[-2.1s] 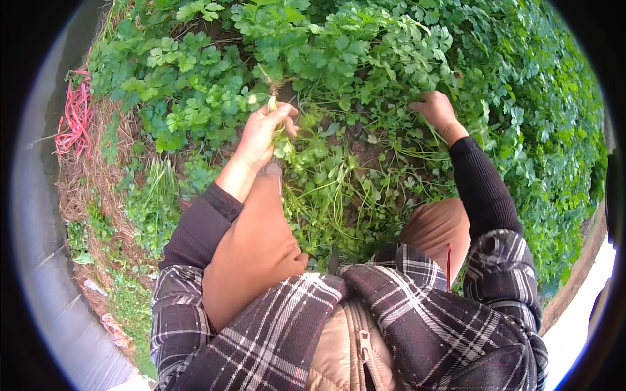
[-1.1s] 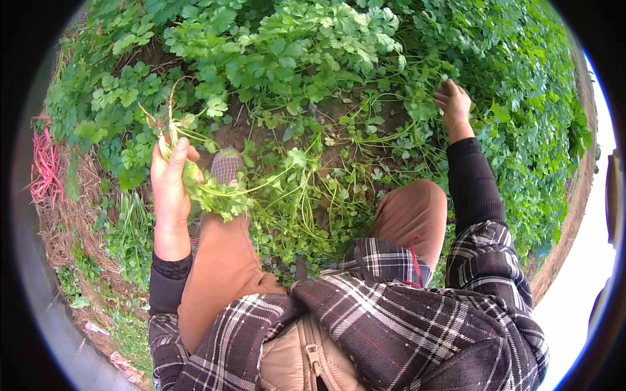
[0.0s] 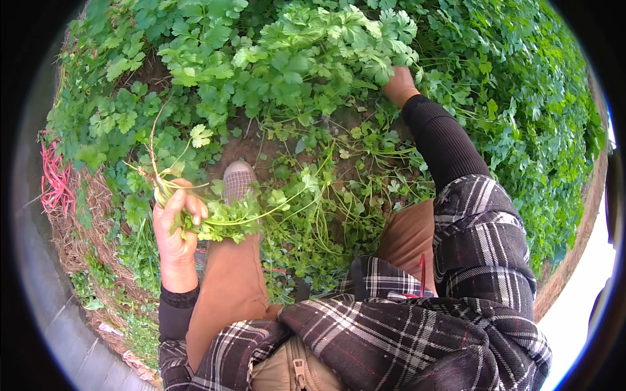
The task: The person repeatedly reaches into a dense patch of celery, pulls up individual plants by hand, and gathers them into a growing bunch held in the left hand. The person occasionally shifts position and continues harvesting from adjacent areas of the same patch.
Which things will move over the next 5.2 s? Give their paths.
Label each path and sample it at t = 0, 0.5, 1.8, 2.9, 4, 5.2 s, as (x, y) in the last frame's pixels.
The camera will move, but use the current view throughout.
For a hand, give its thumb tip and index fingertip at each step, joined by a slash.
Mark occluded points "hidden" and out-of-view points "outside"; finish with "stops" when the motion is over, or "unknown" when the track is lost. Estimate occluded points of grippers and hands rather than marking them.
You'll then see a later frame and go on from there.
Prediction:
bunch of celery with roots: (191, 210) (196, 208) (197, 195) (196, 206) (192, 228) (246, 248)
left hand: (179, 192)/(185, 182) (203, 195)/(205, 188) (201, 191)/(200, 179) (200, 197)/(193, 171) (187, 201)/(180, 200) (253, 241)/(257, 222)
right hand: (388, 82)/(388, 78) (381, 81)/(387, 74) (361, 93)/(366, 90) (416, 55)/(420, 55) (301, 192)/(304, 180) (350, 201)/(358, 188)

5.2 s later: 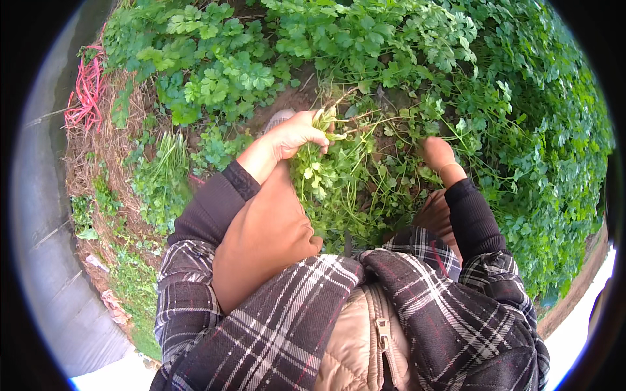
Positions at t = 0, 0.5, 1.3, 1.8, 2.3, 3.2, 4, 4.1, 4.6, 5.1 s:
bunch of celery with roots: (317, 147) (331, 144) (342, 148) (339, 151) (321, 116) (307, 121) (62, 231) (76, 217) (145, 177) (143, 184)
left hand: (328, 140)/(336, 125) (347, 140)/(350, 126) (341, 149)/(350, 136) (336, 149)/(335, 139) (321, 118)/(318, 117) (310, 96)/(312, 102) (56, 221)/(59, 223) (76, 204)/(74, 208) (144, 172)/(136, 168) (144, 166)/(142, 167)
right hand: (410, 141)/(417, 133) (393, 126)/(394, 123) (350, 113)/(347, 112) (369, 95)/(370, 90) (403, 102)/(406, 85) (327, 129)/(333, 123) (390, 193)/(390, 185) (383, 191)/(385, 184) (355, 164)/(357, 158) (321, 169)/(323, 164)

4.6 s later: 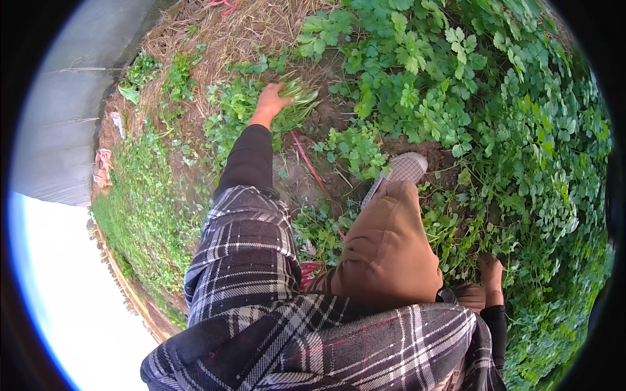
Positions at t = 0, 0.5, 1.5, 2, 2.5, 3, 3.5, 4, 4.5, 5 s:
bunch of celery with roots: (279, 100) (269, 104) (298, 101) stops
left hand: (293, 98)/(283, 85) (296, 93)/(293, 92) (230, 116)/(227, 119) (202, 130)/(202, 131) (243, 175)/(241, 176) (265, 151)/(263, 148) (285, 113)/(287, 114) (289, 116)/(272, 107) (292, 78)/(284, 79) (270, 41)/(276, 44)
right hand: (481, 258)/(481, 253) (468, 249)/(468, 244) (465, 267)/(465, 262) (467, 274)/(468, 268) (466, 282)/(468, 278) (470, 288)/(472, 284) (475, 283)/(476, 279) (476, 279)/(477, 275) (482, 273)/(483, 269) (482, 268)/(483, 266)

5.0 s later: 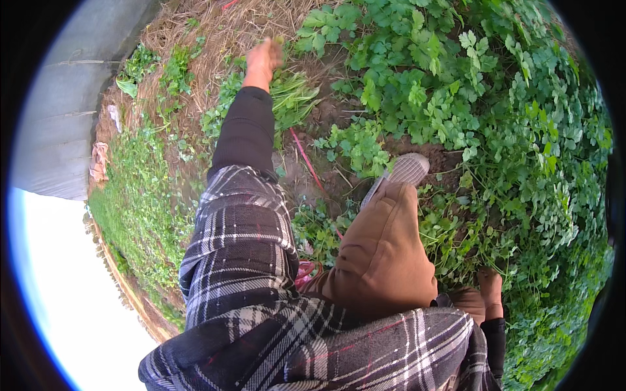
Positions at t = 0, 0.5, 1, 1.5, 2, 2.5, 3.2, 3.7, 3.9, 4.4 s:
left hand: (267, 38)/(273, 41) (283, 88)/(288, 85) (285, 88)/(289, 86) (288, 85)/(286, 83) (301, 77)/(300, 78) (297, 21)/(280, 26) (548, 112)/(548, 97) (556, 81)/(550, 83) (558, 77)/(551, 79) (592, 154)/(588, 154)
right hand: (481, 273)/(481, 270) (480, 274)/(480, 271) (479, 273)/(479, 270) (478, 274)/(478, 270) (478, 273)/(479, 269) (489, 271)/(491, 267) (565, 168)/(568, 167) unknown

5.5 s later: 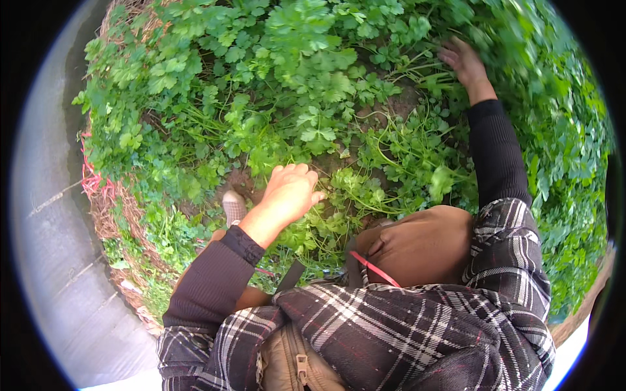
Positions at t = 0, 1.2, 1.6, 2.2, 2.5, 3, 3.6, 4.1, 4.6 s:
bunch of leafy celery stalks: hidden hidden hidden hidden hidden hidden (390, 86) hidden (140, 145)
left hand: (318, 197)/(311, 180) (273, 221)/(269, 210) (269, 223)/(265, 212) (268, 231)/(264, 219) (271, 223)/(267, 210) (276, 224)/(271, 212) (273, 218)/(274, 198) (44, 169)/(36, 155) (139, 138)/(147, 128)
right hand: (453, 37)/(450, 39) (390, 98)/(392, 86) (391, 91)/(395, 90) (390, 107)/(392, 107) (390, 103)/(393, 103) (396, 104)/(399, 105) (387, 85)/(396, 82) unknown

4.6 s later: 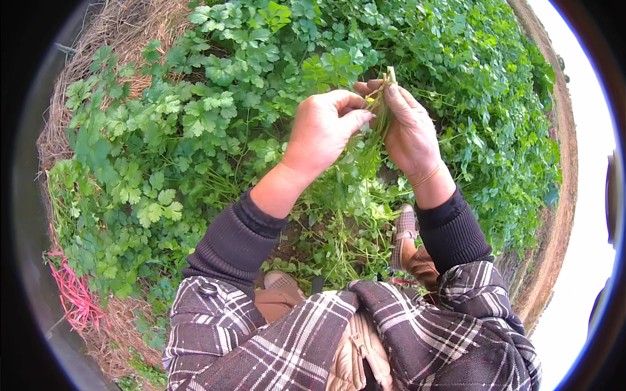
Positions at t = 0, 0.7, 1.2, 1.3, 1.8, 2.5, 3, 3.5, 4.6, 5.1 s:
bunch of leafy celery stalks: (378, 117) (410, 136) (396, 134) (389, 138) (369, 140) (359, 143) (359, 148) (350, 138) (225, 147) (190, 130)
left hand: (369, 113)/(365, 107) (376, 109)/(370, 101) (390, 131)/(400, 117) (379, 122)/(392, 117) (373, 127)/(372, 121) (356, 119)/(363, 116) (375, 139)/(378, 128) (345, 111)/(352, 114) (113, 111)/(125, 111) (118, 110)/(135, 151)
right hand: (396, 86)/(372, 83) (409, 123)/(404, 117) (396, 120)/(388, 105) (391, 121)/(385, 105) (365, 135)/(359, 129) (363, 141)/(362, 135) (355, 143)/(352, 144) (362, 148)/(362, 140) (399, 113)/(397, 113) (405, 118)/(406, 116)

